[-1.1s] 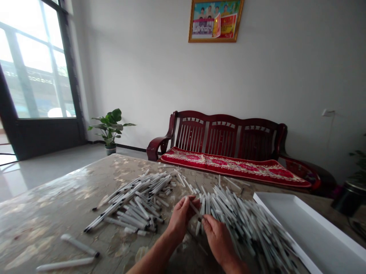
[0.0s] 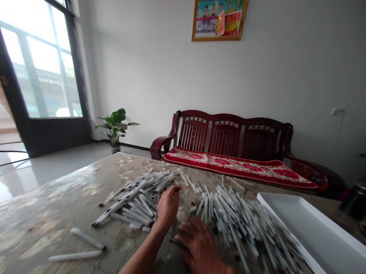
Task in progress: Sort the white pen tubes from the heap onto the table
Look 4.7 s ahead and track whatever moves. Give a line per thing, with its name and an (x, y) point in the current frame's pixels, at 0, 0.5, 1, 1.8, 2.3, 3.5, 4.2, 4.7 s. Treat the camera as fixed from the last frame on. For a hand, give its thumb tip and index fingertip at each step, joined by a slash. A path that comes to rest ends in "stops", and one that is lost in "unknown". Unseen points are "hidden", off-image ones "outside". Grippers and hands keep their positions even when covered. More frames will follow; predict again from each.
black pen refill: (178, 244) (189, 219) (195, 209) hidden hidden hidden hidden hidden
white pen tube: hidden hidden hidden hidden hidden hidden (179, 195) (191, 201)
left hand: (178, 194)/(181, 189) (169, 202)/(172, 203) (177, 204)/(180, 207) (191, 207)/(194, 205) (190, 196)/(188, 192) (161, 200)/(165, 197) (180, 197)/(181, 192) (205, 212)/(203, 209)
right hand: (179, 254)/(174, 237) (200, 223)/(189, 217) (204, 209)/(194, 205) (206, 217)/(198, 211) (205, 219)/(200, 214) (213, 220)/(208, 218) (211, 220)/(206, 219) (212, 217)/(206, 223)

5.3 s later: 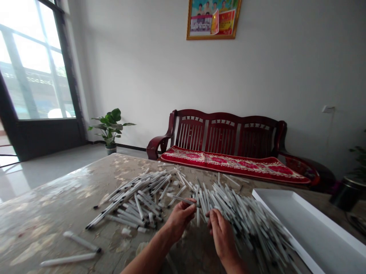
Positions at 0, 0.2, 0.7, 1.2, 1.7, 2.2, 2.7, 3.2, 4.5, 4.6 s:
white pen tube: (182, 199) (188, 204) (194, 206) (193, 205) (192, 204) stops
left hand: (198, 207)/(195, 203) (204, 213)/(202, 209) (195, 202)/(195, 204) (196, 202)/(195, 203) (196, 203)/(195, 203) (198, 204)/(197, 204) (197, 203)/(196, 203) (197, 201)/(195, 202) stops
right hand: (212, 211)/(207, 220) (209, 211)/(205, 222) (207, 213)/(205, 215) (208, 211)/(206, 212) (211, 209)/(207, 208) (212, 207)/(208, 217) (210, 206)/(206, 214) (209, 206)/(205, 211) stops

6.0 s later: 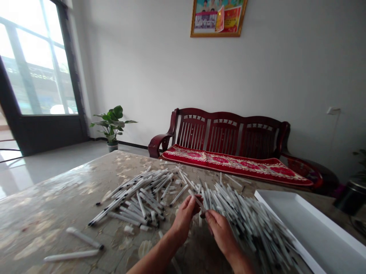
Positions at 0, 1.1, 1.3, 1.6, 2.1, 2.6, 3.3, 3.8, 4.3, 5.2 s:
white pen tube: (197, 201) (201, 230) hidden hidden hidden hidden hidden hidden hidden hidden
white pen tube: (174, 262) (167, 246) hidden hidden hidden hidden hidden hidden hidden hidden
white pen tube: (179, 195) (179, 195) (179, 195) (179, 195) (188, 188) (190, 199) (194, 200) stops
left hand: (196, 198)/(200, 199) (172, 198)/(177, 193) (176, 202)/(179, 201) (174, 201)/(178, 201) (186, 200)/(184, 196) (202, 206)/(200, 203) (197, 197)/(194, 203) stops
right hand: (204, 211)/(199, 220) outside/(160, 251) (175, 251)/(169, 230) (194, 220)/(190, 209) (205, 211)/(199, 207) (207, 208)/(203, 218) (208, 208)/(207, 209) (208, 206)/(206, 205) stops

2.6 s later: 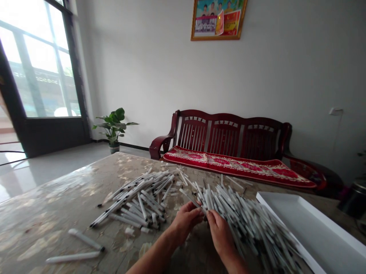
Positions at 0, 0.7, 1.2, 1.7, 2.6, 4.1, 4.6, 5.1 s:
white pen tube: (191, 200) (195, 202) (195, 202) (194, 201) (194, 202) (195, 205) (200, 209) (201, 211)
left hand: (203, 207)/(201, 204) (198, 199)/(195, 205) (198, 199)/(195, 204) (197, 200)/(195, 204) (196, 201)/(194, 205) (188, 195)/(191, 201) (197, 204)/(195, 197) (176, 189)/(179, 193)
right hand: (208, 210)/(204, 220) (209, 210)/(208, 211) (210, 208)/(208, 206) (213, 206)/(210, 207) (212, 208)/(210, 208) (207, 213)/(205, 214) (215, 212)/(214, 210) (214, 214)/(210, 209)

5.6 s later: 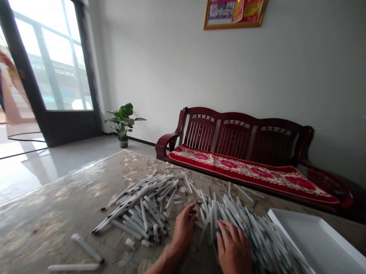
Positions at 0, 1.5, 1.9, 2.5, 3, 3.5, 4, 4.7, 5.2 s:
white pen tube: hidden (206, 227) (202, 219) (200, 217) (201, 218) (200, 218) (199, 218) (197, 216) (190, 214)
left hand: (195, 215)/(196, 206) (214, 239)/(215, 223) (203, 216)/(202, 220) (200, 215)/(198, 217) (200, 216)/(197, 217) (200, 215)/(197, 217) (200, 214)/(196, 218) (203, 217)/(202, 216) (196, 210)/(192, 218)
right hand: (218, 232)/(215, 222) (217, 233)/(215, 228) (216, 232)/(211, 231) (219, 229)/(216, 227) (218, 229)/(216, 230) (216, 229)/(214, 226) (214, 229)/(213, 227) stops

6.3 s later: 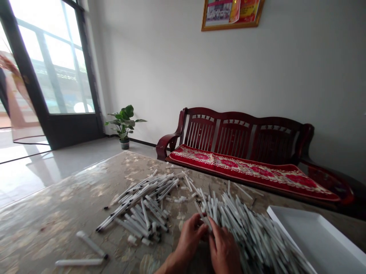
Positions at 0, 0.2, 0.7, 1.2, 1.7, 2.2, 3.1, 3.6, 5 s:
white pen tube: (203, 216) (195, 214) (195, 214) (195, 214) (195, 214) (195, 214) hidden hidden hidden
black pen refill: (201, 251) (199, 265) hidden hidden hidden hidden hidden hidden hidden
left hand: (208, 223)/(206, 215) (193, 211)/(196, 201) (192, 197)/(190, 189) (185, 207)/(187, 206) (186, 221)/(188, 218) (186, 225)/(186, 214) (183, 213)/(186, 206) (194, 204)/(195, 202) (193, 211)/(193, 213)
right hand: (211, 233)/(209, 217) (219, 231)/(219, 217) (220, 229)/(220, 219) (215, 239)/(211, 231) (200, 262)/(194, 251) (212, 232)/(199, 217) (207, 228)/(198, 217) (213, 230)/(205, 219) (215, 230)/(207, 218)

